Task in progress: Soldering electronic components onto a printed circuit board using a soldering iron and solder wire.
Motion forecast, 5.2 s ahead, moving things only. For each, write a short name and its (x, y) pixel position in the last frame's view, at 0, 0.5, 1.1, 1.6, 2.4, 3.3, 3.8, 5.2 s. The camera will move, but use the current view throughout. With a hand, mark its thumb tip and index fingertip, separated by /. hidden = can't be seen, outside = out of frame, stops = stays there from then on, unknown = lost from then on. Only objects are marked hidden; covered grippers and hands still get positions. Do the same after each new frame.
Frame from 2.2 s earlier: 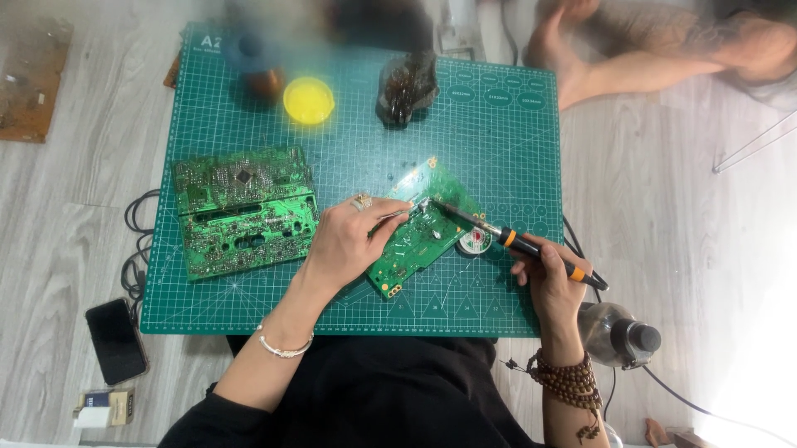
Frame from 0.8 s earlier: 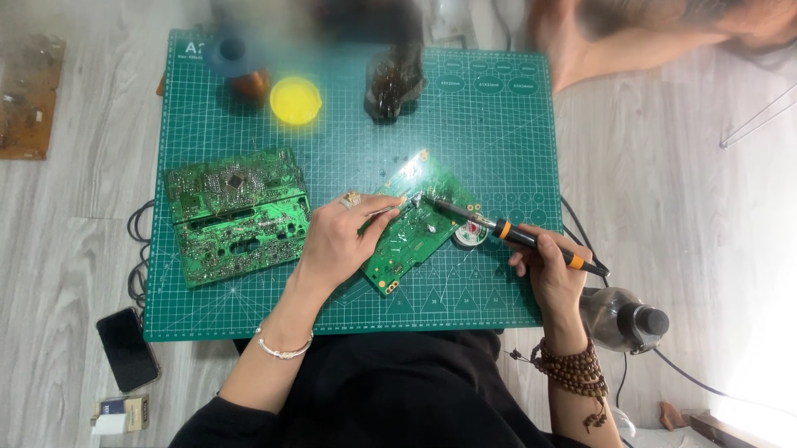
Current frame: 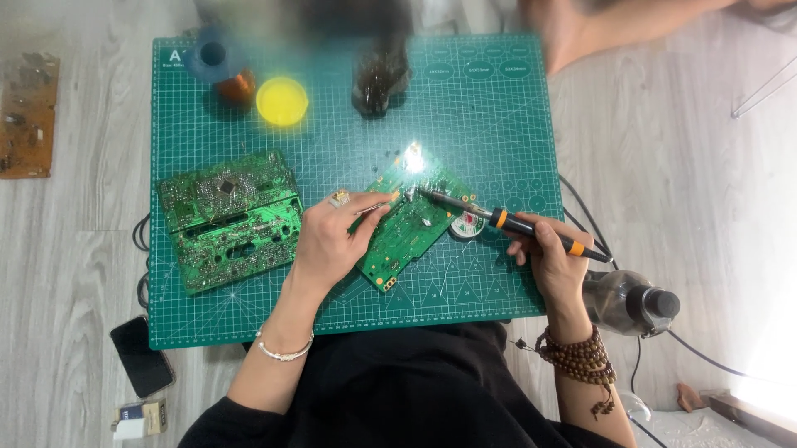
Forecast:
black and orange soldering iron: (511, 221) (511, 221) (509, 221) (508, 221) (503, 226) (507, 225) (506, 225) (471, 62)
right hand: (543, 223)/(521, 213) (542, 222)/(521, 212) (542, 225)/(521, 213) (542, 227)/(521, 213) (529, 231)/(514, 217) (536, 232)/(519, 216) (535, 230)/(518, 216) (488, 56)/(479, 48)

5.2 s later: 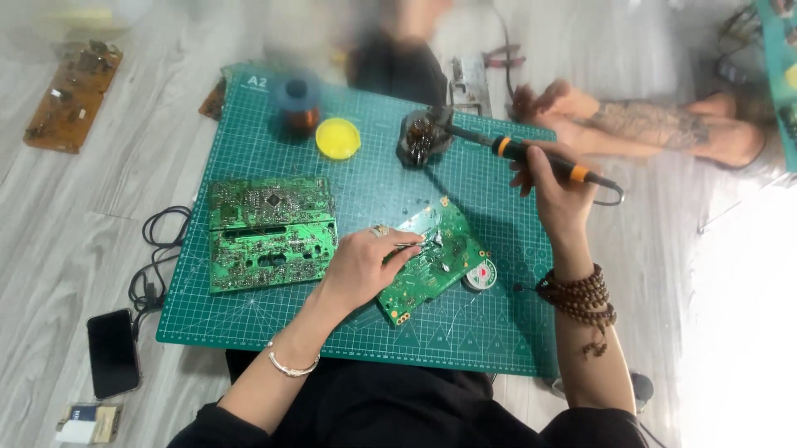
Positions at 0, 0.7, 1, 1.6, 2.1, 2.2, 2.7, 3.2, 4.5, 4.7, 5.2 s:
black and orange soldering iron: (516, 151) (486, 136) (480, 135) (481, 135) (526, 142) (544, 153) (540, 258) (529, 272) (526, 274) (528, 274) (533, 292)
right hand: (532, 150)/(524, 143) (498, 130)/(488, 134) (492, 130)/(485, 133) (492, 130)/(486, 135) (547, 134)/(535, 141) (572, 145)/(556, 154) (577, 257)/(553, 249) (562, 269)/(535, 261) (557, 270)/(533, 264) (561, 271)/(536, 265) (568, 282)/(541, 282)

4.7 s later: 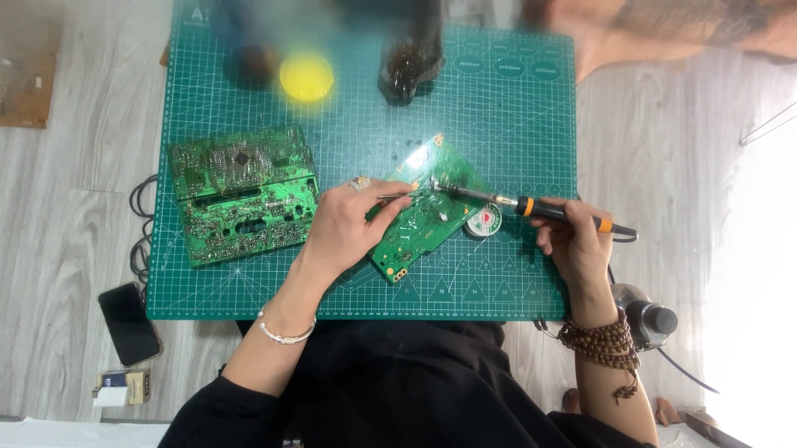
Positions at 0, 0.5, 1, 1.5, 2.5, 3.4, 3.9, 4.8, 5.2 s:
black and orange soldering iron: (537, 209) (544, 228) (547, 217) (548, 217) (545, 217) (555, 213) (552, 211) stops
right hand: (574, 202)/(546, 199) (584, 214)/(554, 216) (585, 209)/(554, 208) (589, 208)/(556, 207) (587, 209)/(555, 208) (590, 207)/(565, 205) (585, 204)/(563, 206) stops

